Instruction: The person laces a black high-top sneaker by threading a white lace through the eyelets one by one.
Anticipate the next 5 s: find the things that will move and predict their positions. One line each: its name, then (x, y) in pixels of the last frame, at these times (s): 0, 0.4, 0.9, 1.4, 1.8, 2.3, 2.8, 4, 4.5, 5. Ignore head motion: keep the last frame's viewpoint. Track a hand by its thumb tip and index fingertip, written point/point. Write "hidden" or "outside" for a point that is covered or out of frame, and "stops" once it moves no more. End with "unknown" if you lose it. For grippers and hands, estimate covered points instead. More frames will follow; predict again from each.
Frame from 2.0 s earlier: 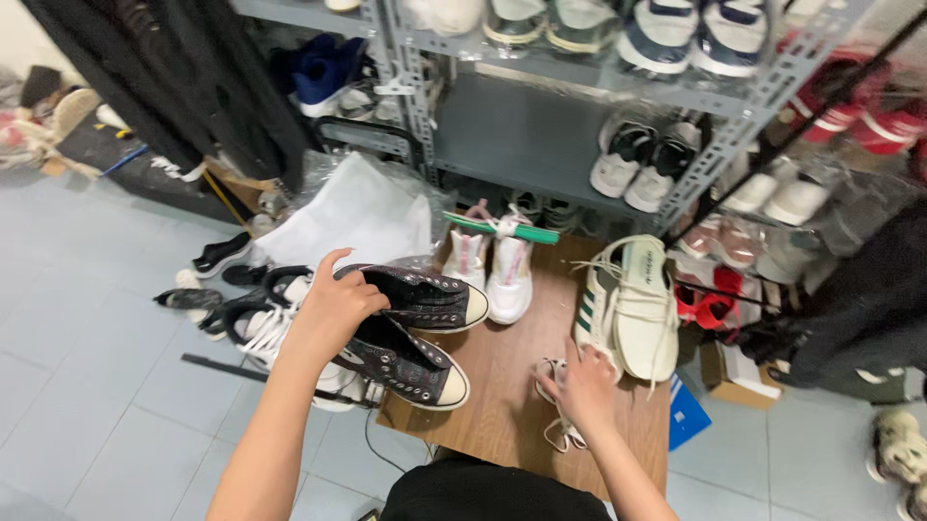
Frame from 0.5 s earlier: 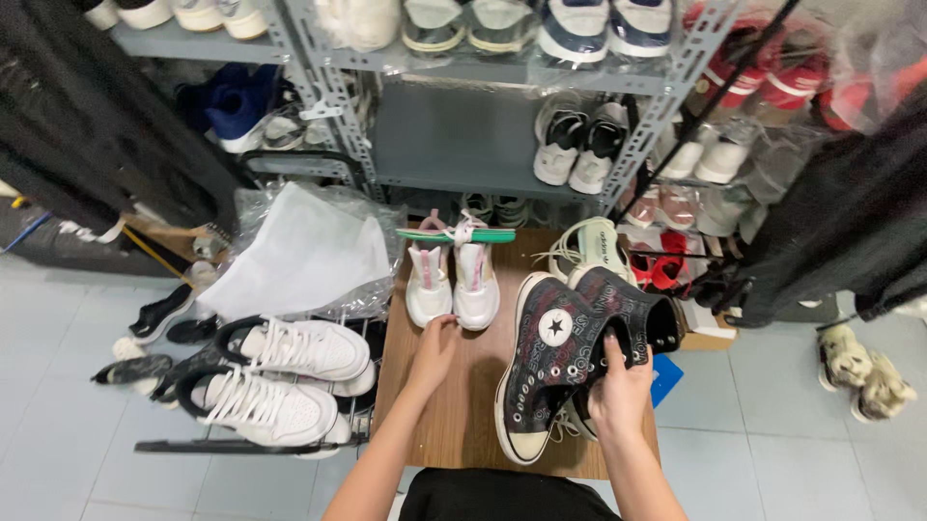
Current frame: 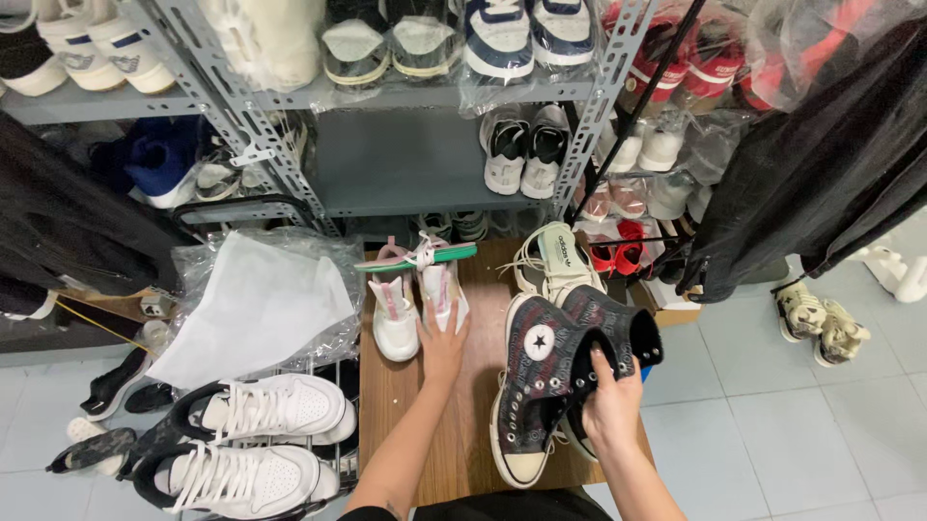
black high-top sneaker: (530, 388) (490, 384) (431, 374) (437, 371) (463, 358) (509, 355) stops
black high-top sneaker: (605, 339) (547, 321) (479, 371) (487, 372) (535, 359) (429, 399) (405, 404) (475, 448) stops
pair of white and pink sneakers tied to a green hanger: (417, 297) (394, 290) stops
white shoelace: (548, 421) (548, 421) (548, 421) (548, 421) (548, 421) (548, 421) (548, 412) (590, 362) (616, 364) (634, 416)
white shoelace: (548, 421) (548, 421) (548, 421) (548, 421) (548, 421) (548, 421) (548, 412) (462, 378) (443, 394) (501, 439)
left hand: (454, 339)/(469, 310) (409, 345)/(433, 315) (403, 371)/(406, 357) (414, 397)/(406, 377) (448, 386)/(439, 367) (407, 409)/(399, 388) (395, 412)/(367, 407) (307, 373)/(316, 365) (239, 381)/(248, 373) (275, 384)/(287, 362)
right hand: (597, 349)/(607, 337) (543, 338)/(551, 326) (476, 335)/(479, 326) (495, 359)/(510, 347) (581, 346)/(564, 353) (463, 380)/(458, 367) (530, 411)/(533, 384) (657, 339)/(641, 340) (729, 316)/(726, 334) (654, 346)/(652, 343)

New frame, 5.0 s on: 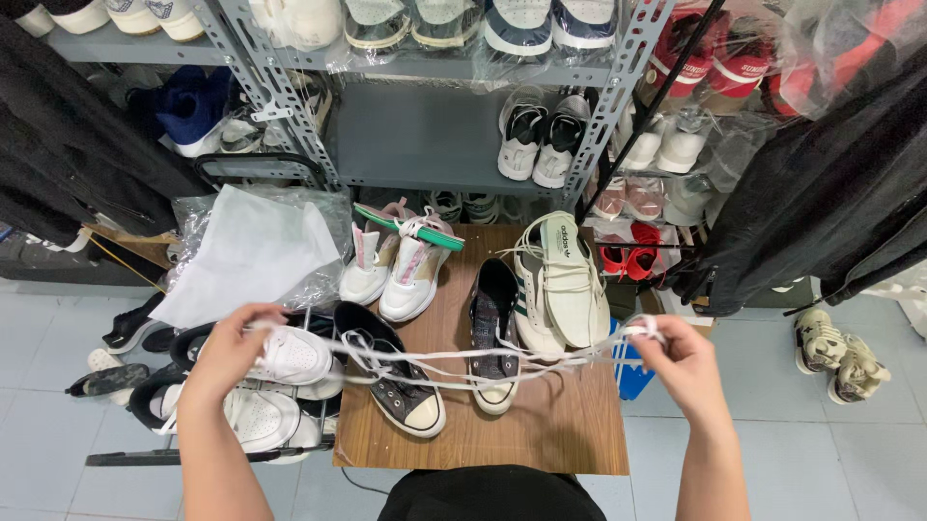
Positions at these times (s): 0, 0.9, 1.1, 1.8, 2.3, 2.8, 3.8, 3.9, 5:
white shoelace: (529, 359) (557, 352) (615, 296) (456, 385) (605, 337) (522, 388) (593, 371) (606, 353) (543, 383)
white shoelace: (398, 362) (480, 396) (500, 389) (459, 385) (394, 386) (397, 377) (356, 340) (391, 356) (394, 354)
left hand: (264, 328)/(278, 310) (482, 373)/(481, 342) (446, 401)/(448, 379) (448, 353)/(451, 347) (209, 278)/(210, 282) (451, 400)/(447, 385) (351, 295)/(344, 295) (397, 323)/(365, 293) (424, 342)/(432, 333)
right hand: (634, 339)/(633, 336) (687, 266)/(611, 265) outside/(864, 234) (461, 377)/(451, 352) (725, 281)/(704, 288) (537, 373)/(541, 352) (630, 331)/(624, 322) (639, 321)/(631, 313) (603, 360)/(604, 351)

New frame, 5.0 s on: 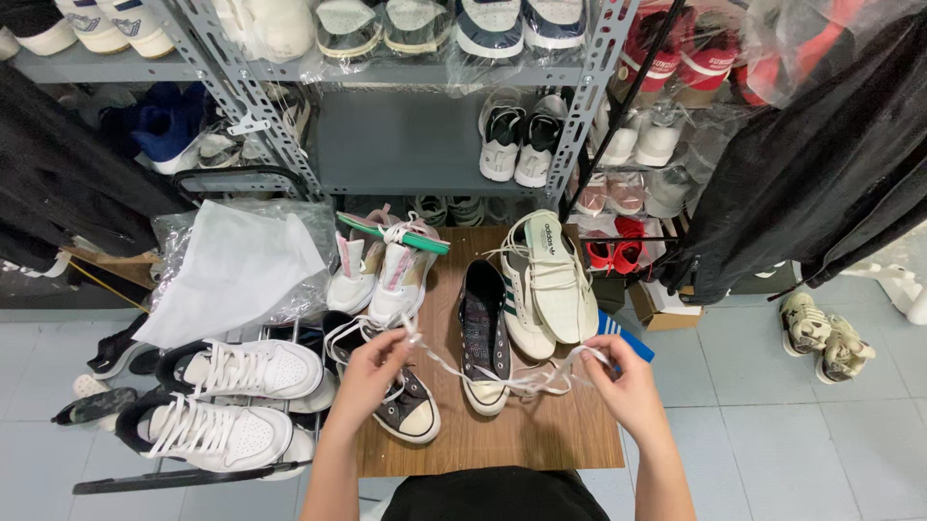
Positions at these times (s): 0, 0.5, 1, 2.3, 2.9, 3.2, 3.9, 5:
white shoelace: (514, 381) (505, 396) (509, 393) (515, 396) (513, 393) (509, 393) (449, 380) (452, 406)
left hand: (408, 348)/(416, 338) (476, 396)/(503, 388) (475, 405)/(487, 391) (485, 386)/(484, 358) (473, 394)/(471, 376) (492, 380)/(488, 375) (328, 351)/(320, 366) (473, 376)/(472, 377)
right hand: (585, 355)/(586, 347) (497, 387)/(485, 350) (509, 403)/(488, 376) (535, 367)/(528, 357) (542, 368)/(543, 362) (534, 366)/(535, 367) (528, 374)/(523, 362) (512, 374)/(509, 365)

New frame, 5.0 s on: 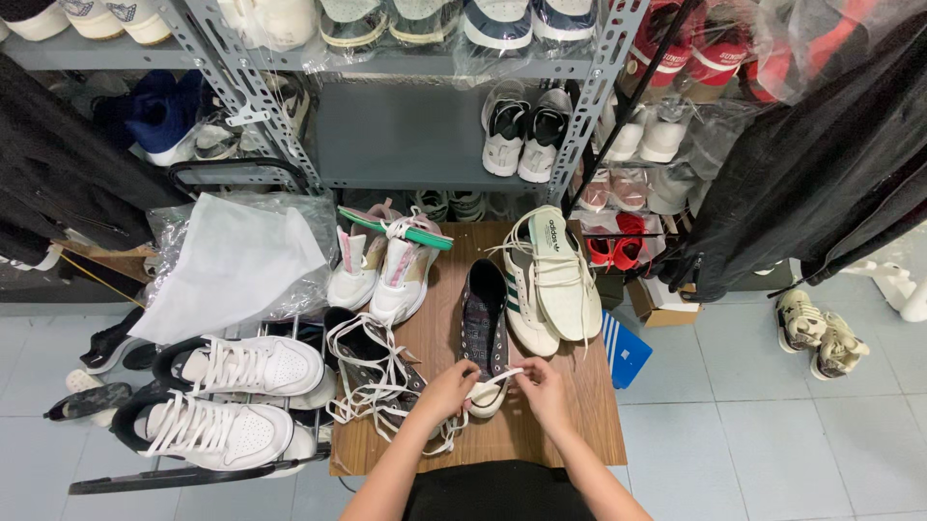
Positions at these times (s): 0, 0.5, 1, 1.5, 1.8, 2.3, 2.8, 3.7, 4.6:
white shoelace: (456, 405) (473, 397) (489, 379) (453, 398) (454, 378) (526, 326) (500, 343) (496, 370) (522, 376)
left hand: (478, 376)/(477, 377) (491, 379)/(499, 364) (497, 376)/(500, 364) (459, 335)/(461, 335) (444, 291)/(441, 281) (503, 405)/(483, 374) (470, 362)/(460, 374) (341, 328)/(339, 318) (434, 366)/(446, 378)
right hand: (517, 373)/(513, 365) (517, 373)/(517, 368) (512, 371)/(512, 357) (512, 382)/(507, 359) (490, 353)/(498, 355) (591, 262)/(582, 266) (549, 323)/(562, 276) (615, 357)/(645, 330) (581, 413)/(582, 425)

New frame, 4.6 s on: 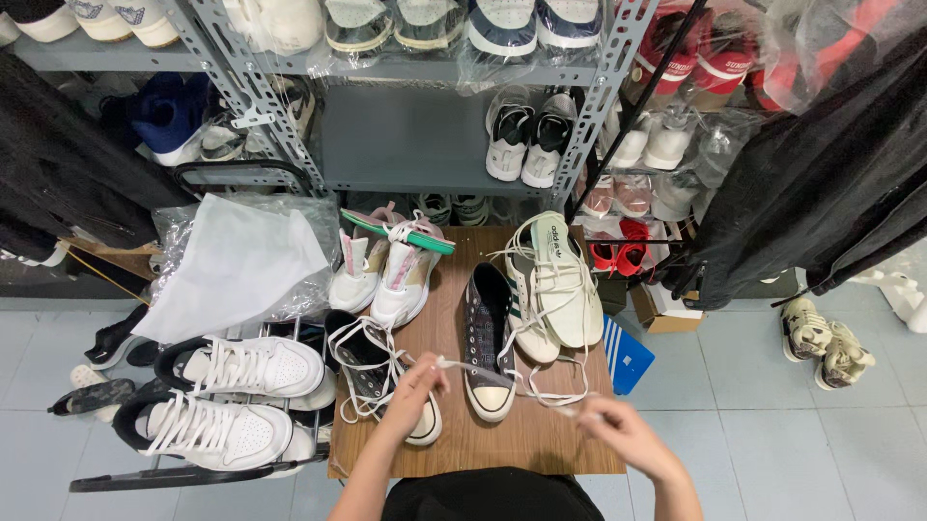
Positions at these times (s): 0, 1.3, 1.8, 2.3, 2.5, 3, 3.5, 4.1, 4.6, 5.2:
white shoelace: (524, 379) (541, 387) (525, 368) (525, 367) (514, 365) (510, 366) (517, 386) (509, 393) (512, 383) (517, 399)
left hand: (436, 368)/(448, 381) (465, 370)/(465, 376) (475, 372)/(456, 354) (491, 339)/(510, 328) (429, 328)/(450, 350) (475, 346)/(506, 346) (509, 354)/(523, 374) (494, 371)/(520, 373) (499, 370)/(524, 374) (528, 410)/(530, 423)
right hand: (583, 418)/(584, 430) (480, 377)/(480, 366) (537, 332)/(534, 330) (554, 309)/(544, 302) (529, 328)/(527, 328) (519, 328)/(511, 341) (542, 396)/(525, 390) (534, 373)/(522, 382) (512, 386)/(503, 387) (526, 375)/(515, 370)

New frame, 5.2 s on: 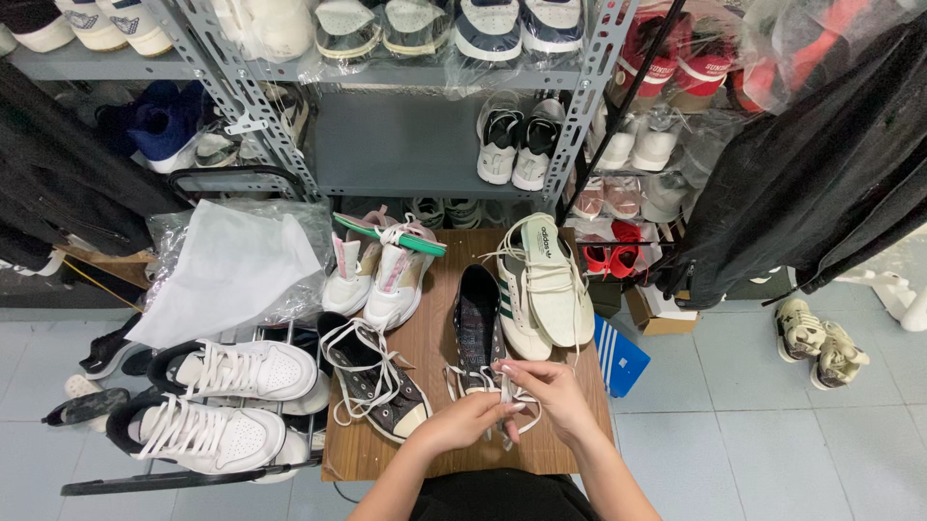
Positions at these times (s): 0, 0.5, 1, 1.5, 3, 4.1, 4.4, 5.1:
black high-top sneaker: (478, 336) (478, 336) (478, 336) (478, 336) (496, 369) (506, 378) (499, 373) (487, 365)
white shoelace: (504, 397) (505, 403) (503, 392) (472, 331) (376, 279) (388, 263) (486, 294) (495, 393)
left hand: (514, 407)/(518, 420) (505, 389)/(509, 384) (488, 347)/(495, 345) (394, 208)/(401, 202) (169, 90)/(175, 99) (266, 34)/(261, 38) (541, 157)/(564, 93) (479, 390)/(477, 384)
right hand: (513, 372)/(501, 368) (509, 369)/(503, 359) (533, 365)/(525, 350) (516, 415)/(513, 408) (535, 416)/(530, 402) (517, 421)/(525, 415) (508, 417)/(531, 403) (510, 403)/(519, 392)

